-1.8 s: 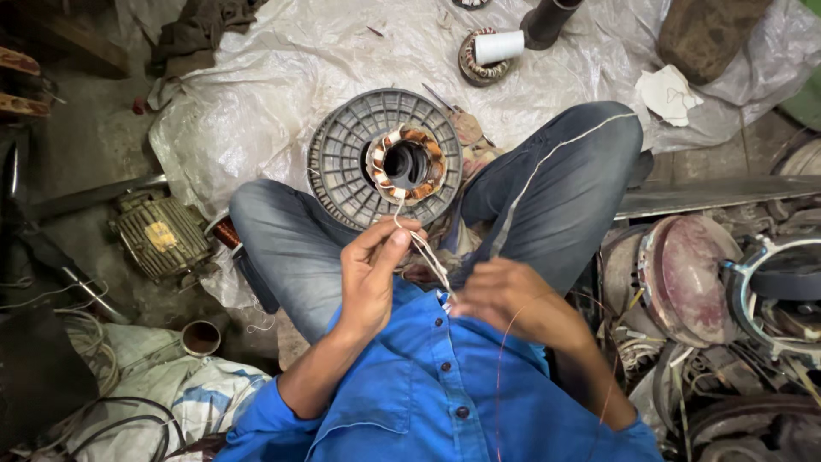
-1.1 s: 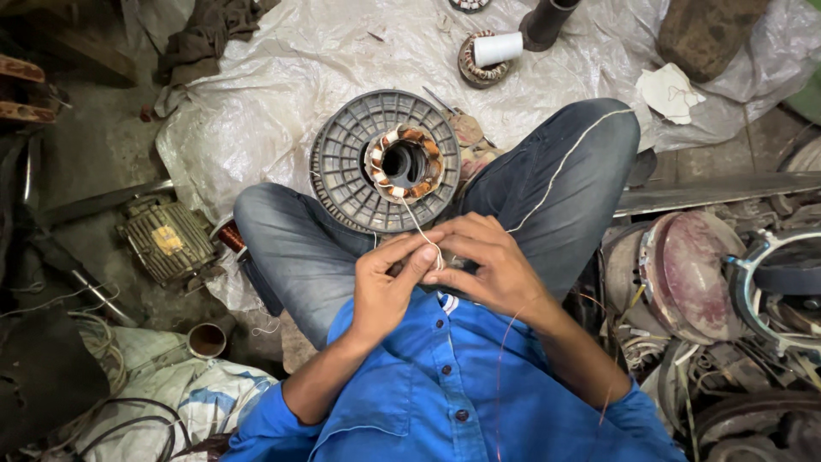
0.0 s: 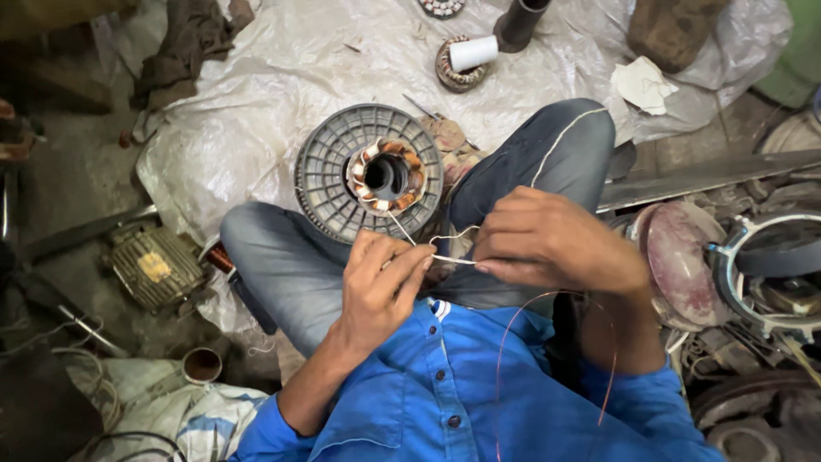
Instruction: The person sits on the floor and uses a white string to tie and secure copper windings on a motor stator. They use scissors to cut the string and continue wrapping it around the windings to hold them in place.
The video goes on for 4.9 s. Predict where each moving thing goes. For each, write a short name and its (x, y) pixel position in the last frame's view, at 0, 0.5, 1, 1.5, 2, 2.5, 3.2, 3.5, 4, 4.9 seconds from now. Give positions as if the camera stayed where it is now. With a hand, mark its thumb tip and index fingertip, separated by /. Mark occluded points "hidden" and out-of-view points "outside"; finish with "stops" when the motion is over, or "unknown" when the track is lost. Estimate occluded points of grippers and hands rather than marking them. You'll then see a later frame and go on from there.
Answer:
metal scissors: (425, 110) (425, 110) (425, 110) (502, 97) (764, 22) (687, 34) (493, 247) (469, 275) (460, 258) (458, 259)
white string: (444, 257) (451, 223) (472, 175) (462, 171) (467, 226) (486, 253) (462, 247) (481, 243) (487, 245) (492, 250)
left hand: (427, 259)/(430, 245) (426, 246)/(430, 234) (440, 230)/(447, 218) (415, 210)/(415, 207) (418, 198)/(426, 193) (440, 222)/(442, 210) (422, 212)/(425, 203) (420, 210)/(422, 203) (442, 237)/(440, 230) (442, 243)/(440, 238)
right hand: (490, 271)/(492, 258) outside (462, 87)/(464, 84) (506, 107)/(515, 103) outside (607, 50)/outside (492, 326)/(514, 252) (473, 348)/(485, 285) (457, 333)/(474, 261) (450, 340)/(474, 258)

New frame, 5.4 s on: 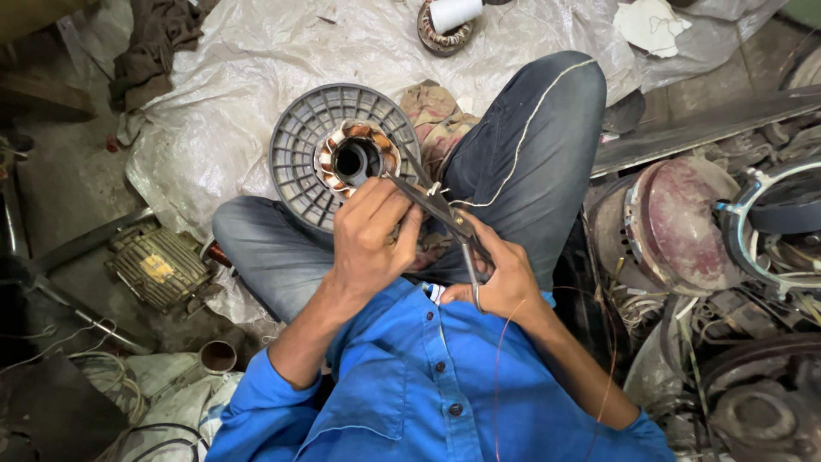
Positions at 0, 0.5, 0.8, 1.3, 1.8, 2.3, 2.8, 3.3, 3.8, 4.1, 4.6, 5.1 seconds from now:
metal scissors: (454, 223) (486, 225) (473, 13) (372, 28) (341, 29) stops
white string: (467, 203) (450, 205) (444, 192) (368, 219) (358, 227) (357, 248) (414, 258) (352, 222) (371, 277) (287, 187) (336, 253) (307, 215)
left hand: (415, 206)/(413, 198) (417, 201)/(414, 196) (402, 209)/(398, 202) (365, 244)/(364, 240) (350, 252)/(350, 246) (349, 264)/(348, 259) (385, 282)/(367, 260) (267, 274)/(276, 269) (361, 318)/(365, 282) (53, 292)/(73, 287) (267, 288)/(280, 281) (358, 289)/(330, 241)
right hand: (439, 299)/(461, 210) (459, 251)/(474, 183) (443, 38)/outside (372, 49)/(377, 23) outside (372, 261)/(366, 240) (480, 255)/(468, 254) (449, 187)/(452, 175) (375, 304)/(370, 288) (501, 110)/(508, 102) (405, 239)/(407, 225) (389, 271)/(384, 256)

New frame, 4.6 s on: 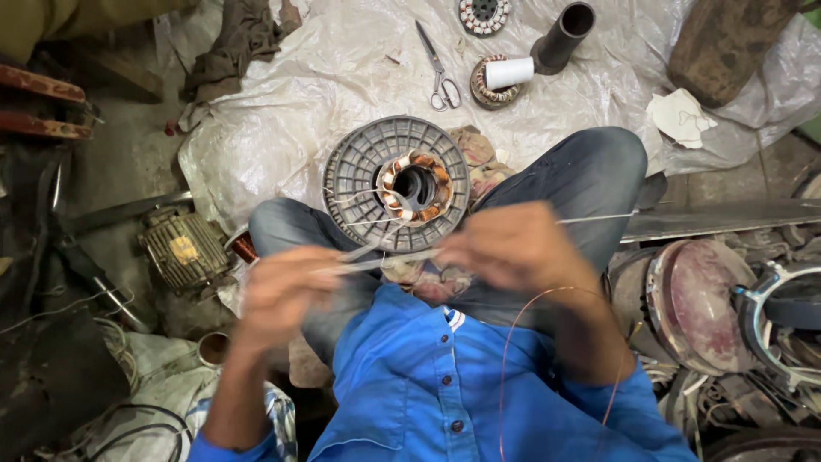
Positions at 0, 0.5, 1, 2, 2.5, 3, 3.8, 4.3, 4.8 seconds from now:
copper-wound motor stator: (414, 187) (414, 187) (414, 187) (414, 187) (414, 187) (414, 187) (418, 181) (396, 157) (410, 176)
white string: (385, 261) (372, 220) (366, 194) (393, 205) (442, 286) (432, 257) (474, 228) (477, 232) (469, 236)
left hand: (308, 281)/(322, 276) (394, 299)/(381, 249) (179, 229)/(138, 220) (318, 251)/(293, 219) (426, 293)/(425, 281) (432, 284)/(428, 272) (429, 227)/(420, 190) (371, 172)/(382, 170) (420, 219)/(408, 197)
right hand: (455, 261)/(459, 248) (436, 287)/(435, 272) (578, 158)/(589, 161) (508, 226)/(516, 218) (469, 280)/(477, 280) (464, 274)/(455, 262) (501, 216)/(502, 206) (506, 216)/(510, 197) (506, 223)/(504, 211)

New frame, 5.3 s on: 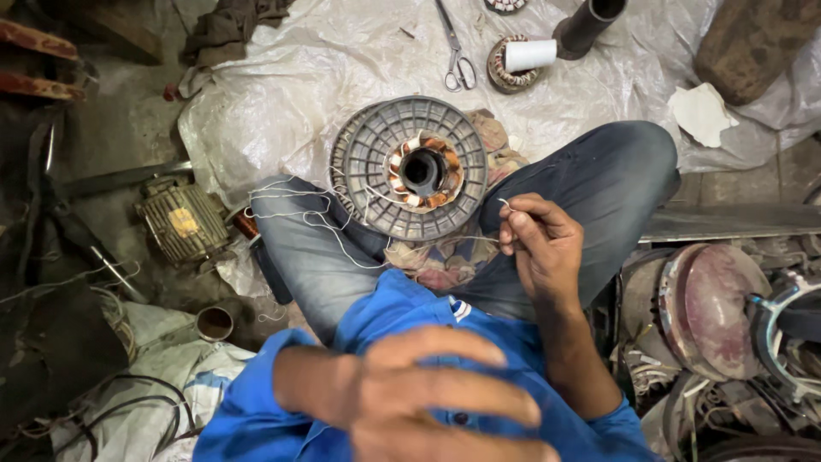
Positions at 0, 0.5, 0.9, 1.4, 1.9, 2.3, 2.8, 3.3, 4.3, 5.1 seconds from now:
white string: (359, 258) (318, 230) (311, 221) (306, 221) (288, 215) (290, 218) (291, 218) (322, 241) (324, 255) (321, 259)
thin copper wire: (497, 275) (430, 246) (423, 243) (406, 247) (396, 244) (393, 248) (390, 261) (404, 266) (406, 264) (412, 262)
left hand: (489, 445)/(520, 421) (401, 239)/(405, 228) (395, 226)/(398, 213) (367, 200)/(365, 189) (356, 197)/(354, 186) (364, 195)/(363, 187) (366, 191)/(363, 183) (393, 303)/(383, 272) (366, 286)/(368, 281) (384, 294)/(379, 288)
right hand: (516, 218)/(513, 207) (476, 235)/(474, 225) (457, 242)/(458, 231) (442, 266)/(433, 253) (433, 258)/(427, 247) (419, 261)/(416, 252) (403, 291)/(394, 283) (412, 290)/(408, 277) (399, 284)/(403, 268) (397, 305)/(401, 292)

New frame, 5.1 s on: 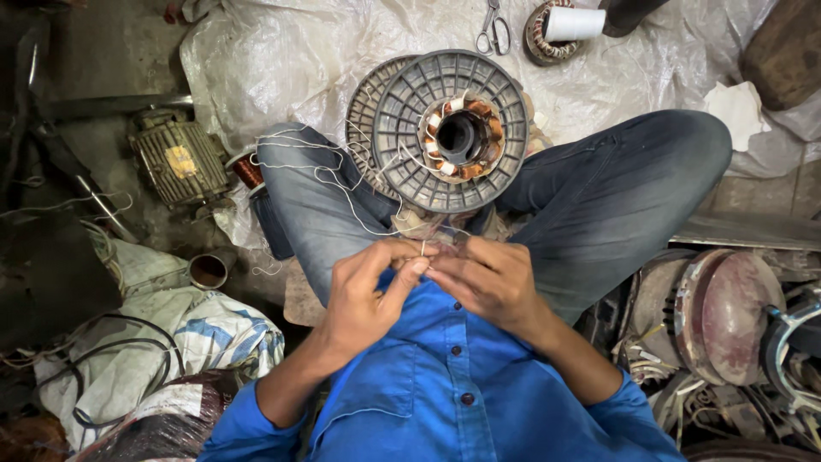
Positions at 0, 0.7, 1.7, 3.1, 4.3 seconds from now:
thin copper wire: (443, 231) (436, 274) (446, 237) (414, 251) (515, 295)
left hand: (422, 261)/(416, 253) (433, 311)/(428, 299) (420, 264)/(430, 251) (388, 260)/(393, 252) (222, 139)/(213, 142)
right hand: (429, 273)/(438, 260) (434, 306)/(435, 293) (434, 263)/(445, 258) (427, 269)/(419, 270) (566, 347)/(555, 350)

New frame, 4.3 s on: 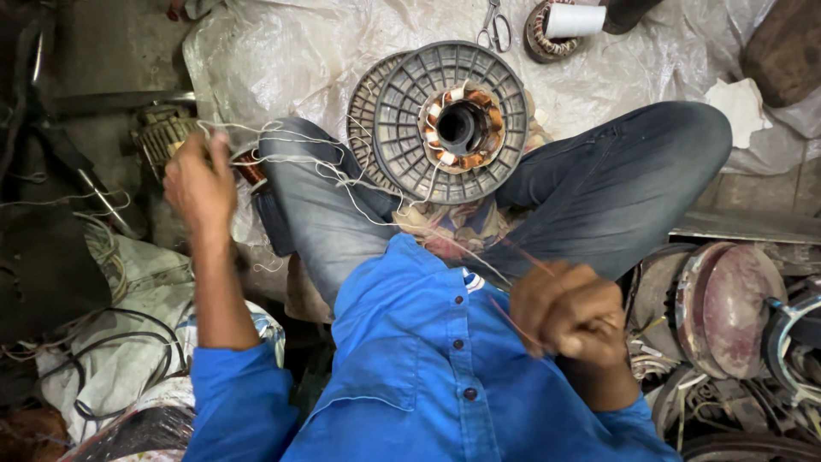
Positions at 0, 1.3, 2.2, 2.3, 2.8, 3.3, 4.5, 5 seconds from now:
white string: (359, 205) (358, 187) (316, 165) (314, 161) (370, 213) (385, 242) (323, 165) (315, 164)
thin copper wire: (513, 289) (384, 227) (429, 225) (428, 216) (428, 211) (442, 207) (465, 213) (486, 182)
left hand: (223, 136)/(214, 139) (287, 156)/(303, 170) (390, 202)/(393, 198) (373, 189)/(377, 187) (352, 183)/(362, 186) (374, 168)/(372, 172) (442, 231)/(437, 225) (452, 198)/(447, 178)
right hand: (563, 340)/(552, 343) (445, 272)/(450, 281) (466, 230)/(455, 230) (476, 226)/(462, 225) (495, 218)/(493, 216) (513, 207)/(508, 215) (484, 216)/(486, 207) (528, 187)/(535, 183)

